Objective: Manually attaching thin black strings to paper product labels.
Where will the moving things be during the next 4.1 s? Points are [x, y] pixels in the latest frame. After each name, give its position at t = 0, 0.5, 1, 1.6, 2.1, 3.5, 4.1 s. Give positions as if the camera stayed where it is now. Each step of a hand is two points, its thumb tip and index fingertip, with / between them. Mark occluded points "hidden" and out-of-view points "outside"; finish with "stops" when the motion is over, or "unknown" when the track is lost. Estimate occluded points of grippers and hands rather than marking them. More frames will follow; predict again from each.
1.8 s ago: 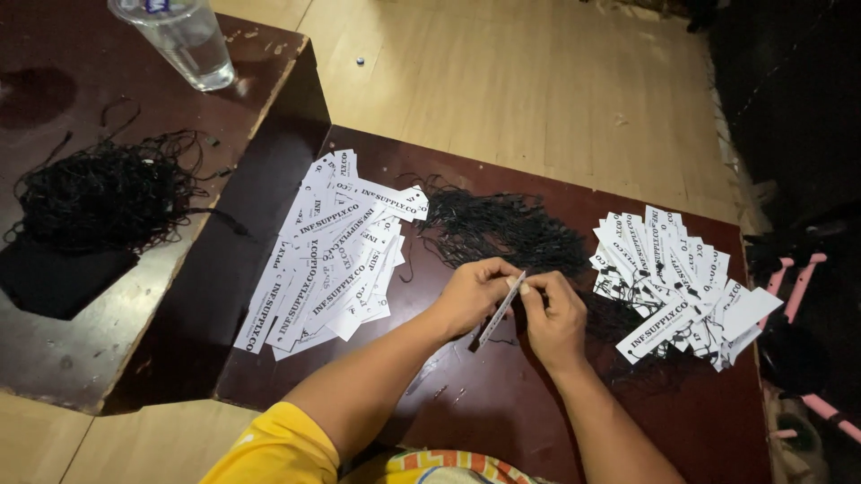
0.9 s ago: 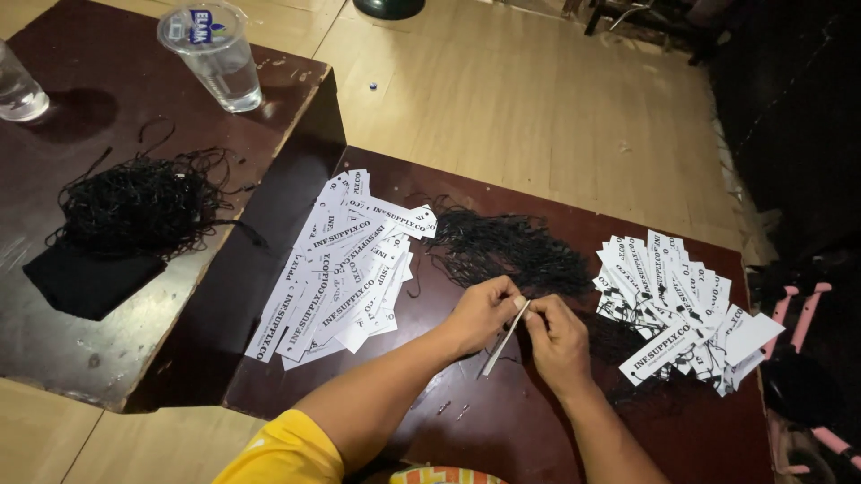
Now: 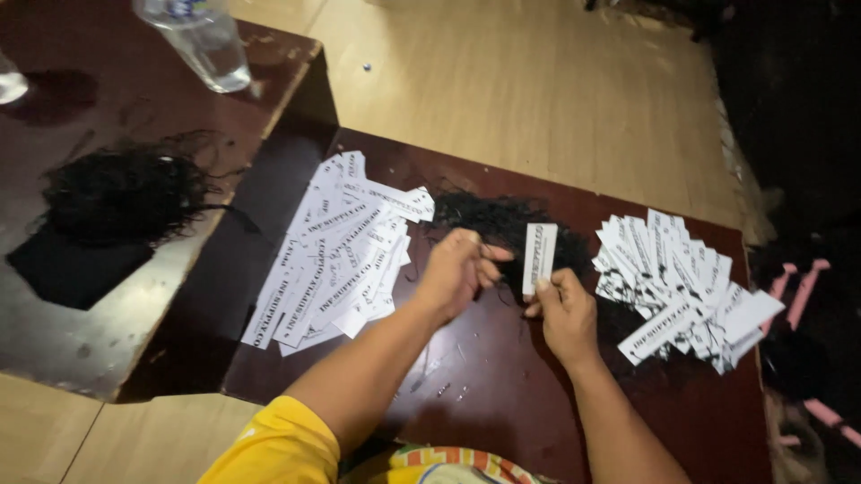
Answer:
white printed paper label: [540, 258] [579, 246] [639, 246] [710, 249] [734, 286] hidden hidden
thin black string: [509, 298] [526, 298] [546, 322] [595, 317] hidden hidden hidden
left hand: [478, 241]/[478, 245] [485, 244]/[486, 247] [523, 316]/[514, 312] [538, 359]/[559, 343] [492, 251]/[499, 243] [499, 255]/[503, 246] [503, 269]/[509, 259]
right hand: [544, 282]/[538, 289] [567, 274]/[566, 275] [621, 272]/[618, 274] [692, 278]/[705, 272] [731, 315]/[752, 300] [557, 275]/[556, 263] [519, 300]/[523, 292]

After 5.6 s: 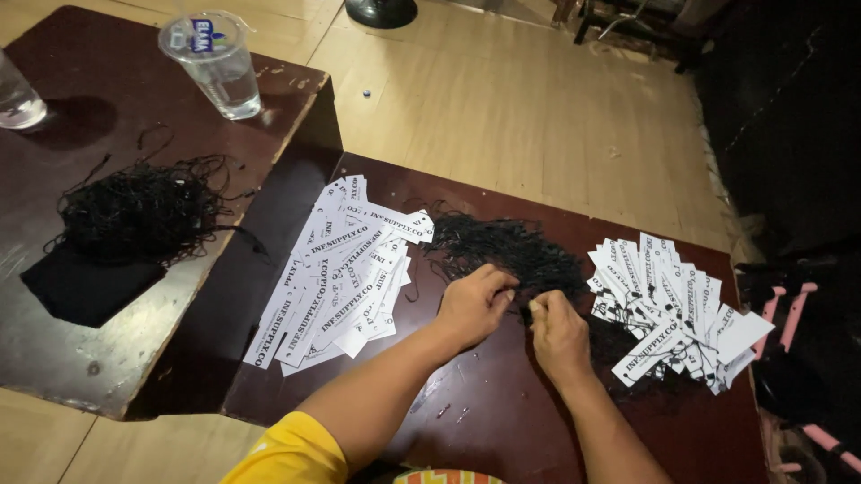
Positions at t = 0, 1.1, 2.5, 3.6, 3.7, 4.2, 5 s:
thin black string: hidden [526, 296] [530, 301] [542, 328] [542, 330] [462, 347] [460, 361]
left hand: [511, 294]/[514, 285] [523, 309]/[523, 299] [529, 314]/[533, 292] [492, 273]/[489, 271] [490, 271]/[489, 270] [505, 287]/[512, 274] [474, 268]/[470, 256]
right hand: [534, 303]/[537, 308] [534, 301]/[533, 284] [534, 299]/[532, 296] [630, 291]/[630, 289] [633, 290]/[639, 291] [530, 305]/[532, 293] [511, 309]/[508, 312]

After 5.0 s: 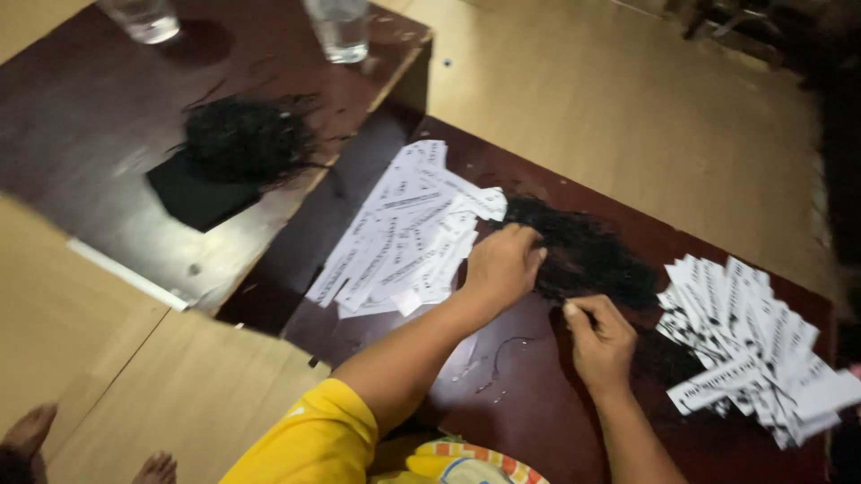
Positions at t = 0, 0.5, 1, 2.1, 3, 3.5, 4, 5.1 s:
thin black string: [506, 344] [504, 338] [505, 339] [510, 339] [536, 355] [531, 361] stops
white printed paper label: hidden hidden hidden [495, 210] [570, 312] [564, 321] [554, 322] [557, 324]
left hand: [539, 256]/[537, 243] [406, 207]/[405, 199] [397, 198]/[402, 191] [495, 223]/[488, 219] [574, 315]/[590, 292] [573, 296]/[589, 294] [576, 301]/[584, 301] [582, 302]/[592, 298]
right hand: [570, 305]/[566, 307] [562, 310]/[558, 313] [565, 310]/[560, 315] [567, 305]/[561, 308] [596, 295]/[597, 295] [595, 298]/[596, 300] [589, 305]/[586, 307] [592, 303]/[590, 308]

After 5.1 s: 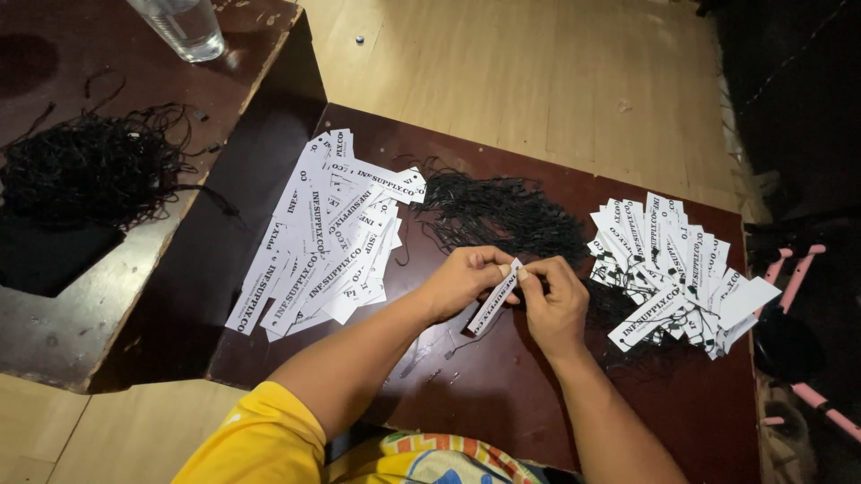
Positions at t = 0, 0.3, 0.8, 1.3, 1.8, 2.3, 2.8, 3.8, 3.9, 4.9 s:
thin black string: [478, 339] [474, 341] [472, 342] [471, 340] [480, 337] [480, 336] [476, 342] [484, 333] [484, 334] [560, 309]
white printed paper label: [495, 297] [498, 302] [496, 301] [494, 300] [491, 303] [491, 297] [494, 299] [488, 298] [495, 294] [633, 220]
left hand: [514, 270]/[524, 263] [515, 274]/[524, 267] [508, 263]/[521, 267] [512, 273]/[520, 270] [511, 268]/[517, 272] [508, 269]/[518, 267] [509, 259]/[518, 269] [504, 270]/[506, 280] [508, 265]/[508, 279] [513, 288]/[514, 285]
right hand: [524, 269]/[523, 274] [526, 267]/[526, 274] [519, 274]/[520, 275] [522, 271]/[519, 276] [521, 275]/[520, 278] [526, 265]/[527, 270] [518, 270]/[519, 274] [514, 286]/[522, 272] [508, 288]/[506, 269] [646, 261]/[652, 242]

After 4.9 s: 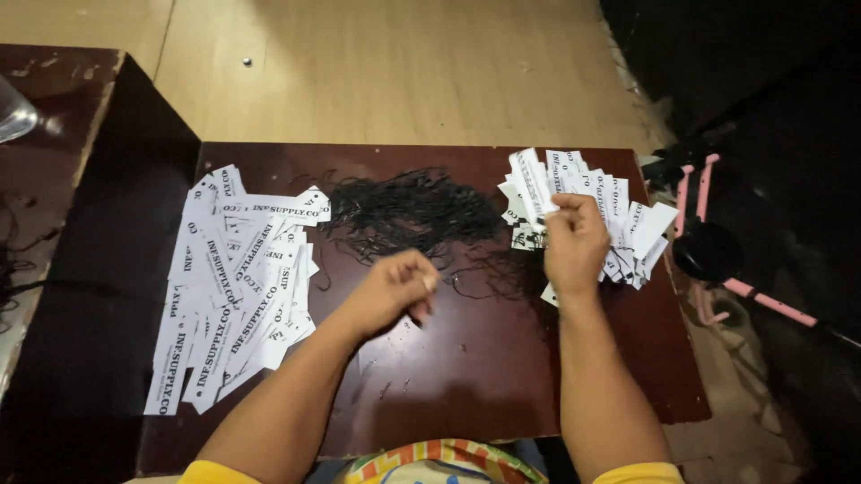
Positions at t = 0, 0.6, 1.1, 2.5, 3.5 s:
thin black string: hidden hidden hidden [467, 277] [411, 287]
left hand: [438, 284]/[439, 280] [393, 241]/[396, 234] [404, 256]/[402, 261] [379, 231]/[380, 231] [406, 250]/[401, 221]
right hand: [555, 221]/[555, 202] [619, 223]/[611, 219] [450, 279]/[452, 277] [514, 234]/[518, 213] [427, 269]/[430, 280]

